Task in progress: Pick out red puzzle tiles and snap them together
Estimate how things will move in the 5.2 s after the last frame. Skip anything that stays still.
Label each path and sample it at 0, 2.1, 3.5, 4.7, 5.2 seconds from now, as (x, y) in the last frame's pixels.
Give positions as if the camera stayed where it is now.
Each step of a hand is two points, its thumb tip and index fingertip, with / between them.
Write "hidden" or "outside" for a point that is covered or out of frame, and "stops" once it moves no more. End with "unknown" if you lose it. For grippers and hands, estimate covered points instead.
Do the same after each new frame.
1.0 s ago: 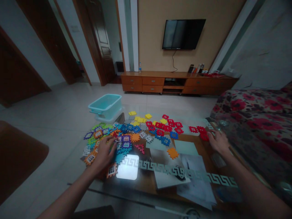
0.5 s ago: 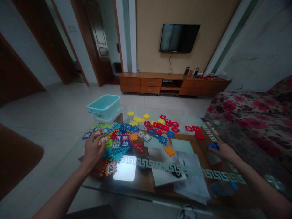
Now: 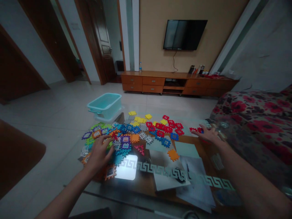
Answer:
bunch of red puzzle tiles: (195, 130) hidden (100, 132) stops
bunch of red puzzle tiles: (161, 127) (161, 127) (153, 126) (152, 124) (111, 130)
left hand: (113, 146)/(114, 140) (94, 145)/(90, 138) stops

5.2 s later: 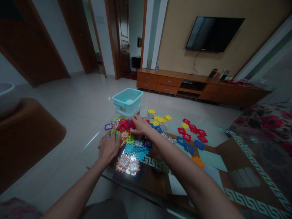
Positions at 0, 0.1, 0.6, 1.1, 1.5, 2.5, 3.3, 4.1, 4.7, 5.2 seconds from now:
bunch of red puzzle tiles: (132, 125) (131, 125) (138, 130) (138, 130) (138, 130) (138, 130) (138, 130) hidden hidden hidden
bunch of gray window tiles: (168, 137) (168, 137) (168, 137) (168, 137) (168, 137) hidden (169, 126) (134, 124) (138, 126) (138, 126)
right hand: (131, 128)/(131, 121) (128, 130)/(129, 122) (171, 136)/(173, 128) (175, 135)/(178, 134) (176, 134)/(179, 134) (155, 110)/(153, 112) (172, 130)/(172, 130) (137, 123)/(138, 121) (180, 125)/(184, 118) (182, 125)/(183, 123)

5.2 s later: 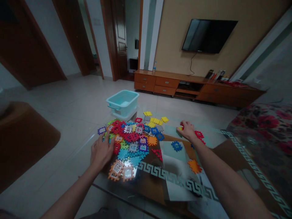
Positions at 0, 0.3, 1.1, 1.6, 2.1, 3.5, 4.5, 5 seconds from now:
orange puzzle tile: (194, 166) (194, 166) (194, 166) (194, 166) (194, 166) (194, 166) (194, 166) (190, 161)
dark blue puzzle tile: (195, 147) (195, 147) (195, 147) (195, 147) (193, 147) hidden (168, 125) (138, 112)
bunch of red and yellow puzzle tiles: (182, 127) (180, 125) (134, 118) (134, 118) (134, 118) (134, 118) (134, 118) hidden
bunch of red puzzle tiles: (200, 136) (200, 136) (200, 136) (194, 137) (193, 136) (145, 123) (140, 124) hidden
left hand: (112, 139)/(108, 130) (112, 139)/(108, 131) (111, 139)/(108, 131) (111, 139)/(108, 131) (111, 139)/(108, 131) (111, 139)/(108, 131) (111, 138)/(107, 131) (106, 139)/(104, 131)
right hand: (178, 127)/(180, 125) (177, 125)/(179, 122) (179, 129)/(185, 124) (188, 135)/(192, 135) (189, 135)/(193, 135) (148, 109)/(152, 112) (171, 125)/(171, 126) (187, 165)/(188, 155)

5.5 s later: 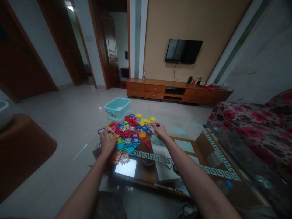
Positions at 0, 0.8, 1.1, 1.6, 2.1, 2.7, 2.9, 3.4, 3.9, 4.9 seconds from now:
red square puzzle tile: hidden hidden hidden (135, 136) (152, 145) (157, 152) (157, 154) (159, 155) (162, 153) (163, 153)
left hand: (113, 134)/(107, 129) (130, 136)/(130, 128) (128, 136)/(129, 128) (138, 139)/(136, 131) (154, 149)/(150, 140) (156, 151)/(155, 148) (156, 151)/(155, 151) (154, 150)/(154, 149) (126, 138)/(121, 135) (126, 137)/(125, 134)

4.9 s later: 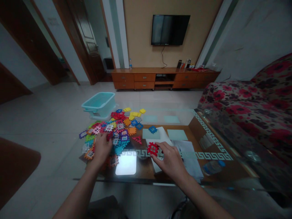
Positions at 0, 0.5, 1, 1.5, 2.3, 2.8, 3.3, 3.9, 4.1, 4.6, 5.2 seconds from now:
red square puzzle tile: (153, 149) (147, 152) (148, 152) (147, 153) (147, 155) (147, 156) (148, 158) (147, 158) (147, 158) (146, 158) (143, 150)
red square puzzle tile: (109, 137) (141, 146) (146, 151) (145, 153) (146, 155) (145, 156) (146, 158) (146, 158) (145, 159) (145, 158) (142, 149)
left hand: (110, 138)/(110, 134) (141, 149)/(139, 148) (144, 154)/(144, 149) (145, 157)/(145, 150) (146, 160)/(147, 151) (146, 159)/(146, 152) (147, 160)/(148, 158) (147, 159)/(148, 160) (147, 159)/(148, 160) (146, 157)/(148, 158) (143, 150)/(144, 151)
right hand: (154, 155)/(154, 144) (150, 158)/(149, 146) (151, 158)/(148, 145) (151, 160)/(147, 145) (152, 162)/(146, 148) (150, 163)/(146, 149) (152, 165)/(146, 151) (150, 165)/(145, 151) (151, 165)/(145, 151) (149, 165)/(146, 147) (144, 158)/(145, 155)

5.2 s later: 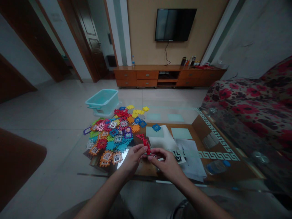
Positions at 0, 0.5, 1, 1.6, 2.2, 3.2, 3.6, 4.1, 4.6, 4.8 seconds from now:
red square puzzle tile: (148, 148) (148, 148) (148, 146) (158, 135) (175, 123) (200, 116) (200, 117) (174, 111) (174, 113) (178, 115)
red square puzzle tile: (146, 147) (147, 147) (147, 145) (157, 134) (174, 123) (200, 117) (200, 117) (174, 111) (174, 114) (178, 115)
left hand: (147, 148)/(149, 149) (148, 149)/(150, 147) (148, 147)/(149, 146) (160, 136)/(160, 135) (171, 129)/(170, 126) (213, 181)/(202, 166) (212, 179)/(199, 165) (205, 179)/(194, 170) (202, 174)/(196, 173) (202, 175)/(196, 174)
right hand: (149, 156)/(150, 153) (148, 155)/(149, 154) (149, 153)/(150, 152) (161, 144)/(160, 141) (178, 130)/(177, 129) (198, 118)/(202, 120) (199, 120)/(204, 121) (175, 114)/(178, 115) (174, 115)/(177, 116) (178, 116)/(182, 117)

